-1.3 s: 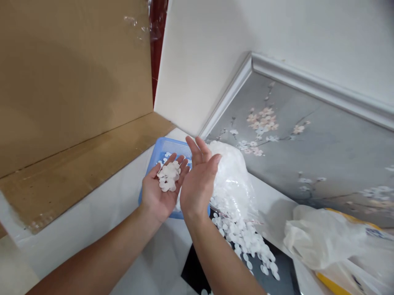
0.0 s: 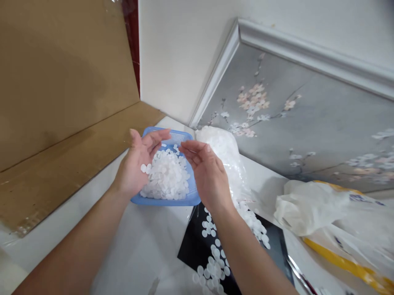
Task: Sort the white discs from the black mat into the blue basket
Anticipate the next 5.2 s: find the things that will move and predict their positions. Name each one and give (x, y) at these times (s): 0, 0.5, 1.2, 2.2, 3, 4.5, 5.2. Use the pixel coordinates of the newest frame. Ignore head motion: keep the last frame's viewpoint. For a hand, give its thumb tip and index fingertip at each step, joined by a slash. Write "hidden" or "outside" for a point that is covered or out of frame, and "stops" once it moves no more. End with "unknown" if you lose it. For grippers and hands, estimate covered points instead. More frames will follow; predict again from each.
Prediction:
handful of white discs: (212, 269) (212, 269) (212, 269) (212, 269) (212, 269) (222, 247) (225, 247)
left hand: (133, 125)/(168, 133) (184, 148)/(196, 152) (246, 274)/(258, 276) (235, 234)/(238, 232) (237, 232)/(239, 238) (229, 230)/(236, 216) (204, 259)/(218, 252)
right hand: (213, 142)/(190, 145) (299, 244)/(288, 237) outside/(249, 293) (257, 284)/(250, 279) outside outside/(253, 246) outside/(267, 264)

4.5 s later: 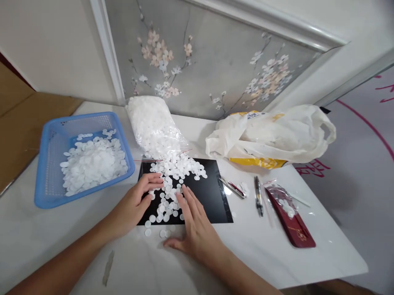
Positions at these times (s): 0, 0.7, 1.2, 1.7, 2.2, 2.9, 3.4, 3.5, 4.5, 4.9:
handful of white discs: (166, 206) (171, 205) (170, 205) (164, 200) (156, 190) (108, 174) (60, 175) (59, 177) (62, 182) hidden
left hand: (156, 193)/(162, 178) (144, 226)/(156, 214) (160, 216)/(162, 221) (149, 181)/(150, 182) (156, 189)/(157, 184) (92, 158)/(109, 143) (12, 166)/(47, 143) (6, 167)/(42, 142) outside/(50, 138) (0, 144)/(41, 147)
right hand: (163, 245)/(178, 193) (195, 224)/(195, 199) (178, 218)/(174, 207) (149, 224)/(152, 195) (155, 194)/(156, 192) (111, 145)/(111, 160) (84, 143)/(83, 150) (77, 150)/(84, 149) (60, 121)/(58, 141) (45, 118)/(55, 149)

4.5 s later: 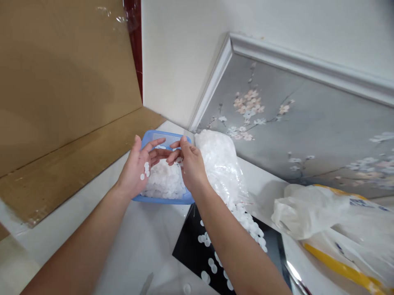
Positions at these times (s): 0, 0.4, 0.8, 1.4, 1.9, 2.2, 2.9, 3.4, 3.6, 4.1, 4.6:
left hand: (140, 133)/(167, 141) (150, 138)/(160, 145) (137, 133)/(165, 145) (122, 140)/(134, 139) (126, 137)/(135, 140) (174, 160)/(171, 154) (201, 277)/(197, 282) (240, 264)/(238, 262) (237, 277)/(232, 269) (220, 269)/(219, 271) (228, 263)/(227, 257)
right hand: (182, 133)/(173, 146) (184, 132)/(170, 151) (162, 170)/(160, 164) (166, 180)/(155, 181) (182, 147)/(172, 145) (231, 197)/(224, 195) (247, 278)/(244, 281) outside outside outside outside

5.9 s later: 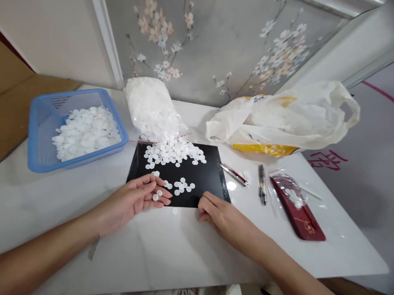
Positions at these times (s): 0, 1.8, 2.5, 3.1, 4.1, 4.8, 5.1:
small bunch of white discs: (158, 195) hidden (154, 177) (158, 176) (164, 176) (169, 177) (171, 178)
small bunch of white discs: hidden hidden (187, 185) (190, 183) (195, 180) (193, 181) (193, 181)
left hand: (159, 181)/(163, 185) (164, 182)/(159, 191) (169, 175)/(173, 179) (177, 183)/(172, 194) (174, 165)/(171, 178) (170, 180)/(161, 189) (180, 176)/(170, 184)
right hand: (206, 210)/(203, 219) (188, 176)/(190, 184) (183, 189)/(180, 187) (189, 176)/(190, 183) (196, 178)/(197, 182) (190, 186)/(192, 191) (191, 176)/(198, 182)

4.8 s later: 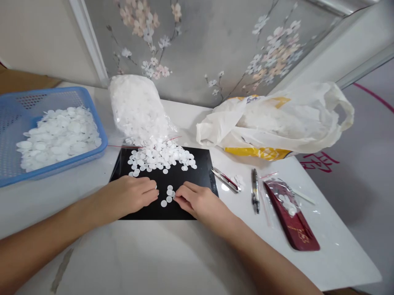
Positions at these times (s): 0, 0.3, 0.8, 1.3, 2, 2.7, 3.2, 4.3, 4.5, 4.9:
small bunch of white discs: (152, 191) (155, 191) (145, 188) hidden hidden (140, 181) (147, 180) (134, 178) (136, 179) (140, 181)
small bunch of white discs: (180, 193) (179, 194) (183, 191) (177, 192) (178, 198) (192, 188) (180, 174) hidden hidden (180, 177)
left hand: (155, 192)/(145, 203) (165, 189)/(153, 198) (161, 194)/(153, 198) (163, 200)/(154, 212) (153, 169)/(149, 177) (157, 181)/(150, 189) (156, 177)/(150, 180) (149, 178)/(153, 181) (151, 186)/(157, 187) (151, 191)/(151, 197)
right hand: (178, 198)/(179, 204) (177, 188)/(186, 194) (174, 193)/(172, 197) (175, 187)/(179, 194) (170, 201)/(170, 205) (191, 182)/(192, 187) (175, 171)/(177, 176) (171, 177)/(169, 180) (169, 185)/(163, 185) (177, 171)/(183, 176)

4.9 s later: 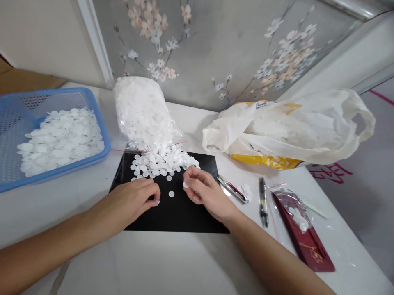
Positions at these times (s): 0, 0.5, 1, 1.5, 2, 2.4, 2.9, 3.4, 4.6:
small bunch of white discs: (144, 189) (150, 192) (111, 193) (112, 194) (113, 195) (114, 195) (119, 195) (104, 191) hidden
small bunch of white discs: (186, 185) (185, 194) hidden hidden hidden (149, 191) (144, 190) (151, 193) (169, 200)
left hand: (155, 199)/(154, 205) (160, 183)/(150, 194) (129, 170)/(112, 191) (122, 176)/(120, 185) (131, 195)/(131, 196) (129, 194)/(124, 198) (137, 191)/(132, 198) (118, 176)/(108, 186) (142, 208)/(140, 207)
right hand: (183, 179)/(189, 184) (173, 195)/(172, 199) (148, 197)/(161, 194) (143, 201)/(147, 204) (144, 193)/(142, 196) (140, 197)/(148, 193) (134, 192)/(138, 188) (141, 197)/(140, 200) (160, 204)/(156, 205)

